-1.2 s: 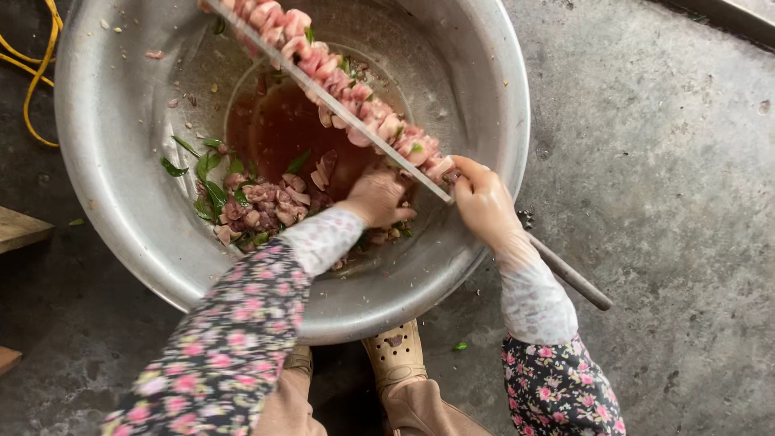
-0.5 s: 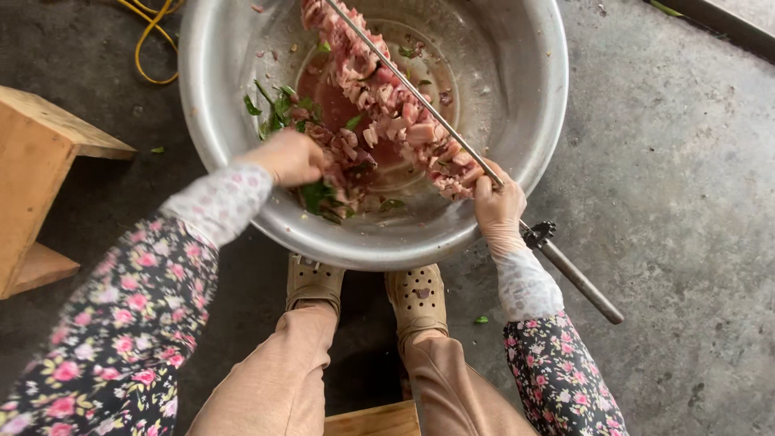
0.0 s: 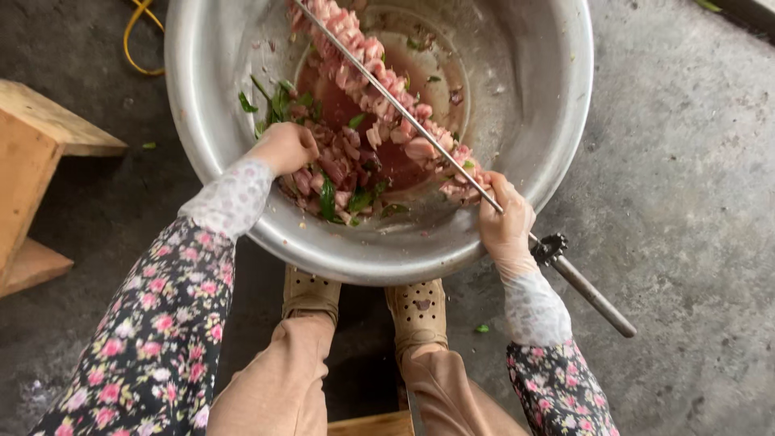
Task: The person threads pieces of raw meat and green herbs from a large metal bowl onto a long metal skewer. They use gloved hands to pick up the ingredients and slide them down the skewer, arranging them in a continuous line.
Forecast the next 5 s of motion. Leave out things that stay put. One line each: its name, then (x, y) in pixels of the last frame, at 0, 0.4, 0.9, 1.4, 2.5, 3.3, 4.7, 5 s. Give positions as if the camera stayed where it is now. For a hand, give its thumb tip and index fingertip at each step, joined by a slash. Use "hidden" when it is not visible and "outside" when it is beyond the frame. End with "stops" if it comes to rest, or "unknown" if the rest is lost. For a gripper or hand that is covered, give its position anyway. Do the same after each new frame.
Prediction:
long metal skewer loaded with meat: (432, 143) (434, 142) (420, 132) (423, 140) (425, 141) (436, 147) (428, 138) (423, 142)
dark pink meat chunk: hidden hidden outside outside (285, 0) (360, 78) (362, 80) (356, 83)
left hand: (316, 161)/(315, 153) (335, 149)/(336, 147) (278, 4)/outside outside (283, 4)/outside (377, 137)/(382, 135) (288, 11)/outside outside

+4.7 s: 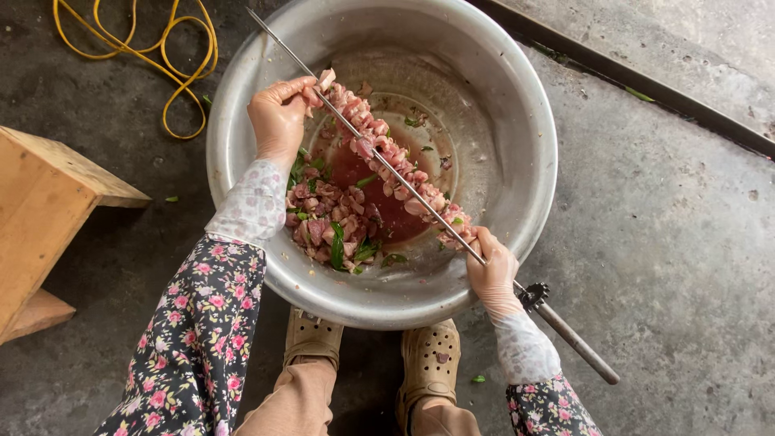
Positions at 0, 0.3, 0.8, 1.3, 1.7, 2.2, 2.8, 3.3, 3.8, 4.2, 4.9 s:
long metal skewer loaded with meat: (420, 196) (415, 199) (414, 202) (420, 202) (421, 212) (420, 212) (421, 207) (421, 208) (424, 209) (424, 211) (423, 204)
dark pink meat chunk: (363, 147) (358, 149) (355, 150) (352, 153) (366, 169) (366, 169) (368, 166) (369, 167) (374, 170) (370, 169) (371, 164)
small pale meat piece: (309, 96) (306, 86) (307, 88) (313, 101) (355, 155) (353, 155) (356, 152) (355, 153) (364, 157) stops
green herb leaf: hidden hidden hidden hidden hidden (308, 142) (299, 96) (301, 91) (360, 147) stops
pink meat chunk: hidden hidden hidden hidden hidden hidden hidden hidden hidden (323, 210) (299, 79)
left hand: (306, 93)/(316, 82) (303, 84)/(311, 80) (303, 83)/(306, 72) (317, 100)/(323, 93) (334, 215)/(354, 208) (303, 145)/(309, 138) (289, 96)/(301, 85) (294, 90)/(295, 85) (339, 177)/(348, 167) (324, 215)/(322, 214) (302, 91)/(307, 82)

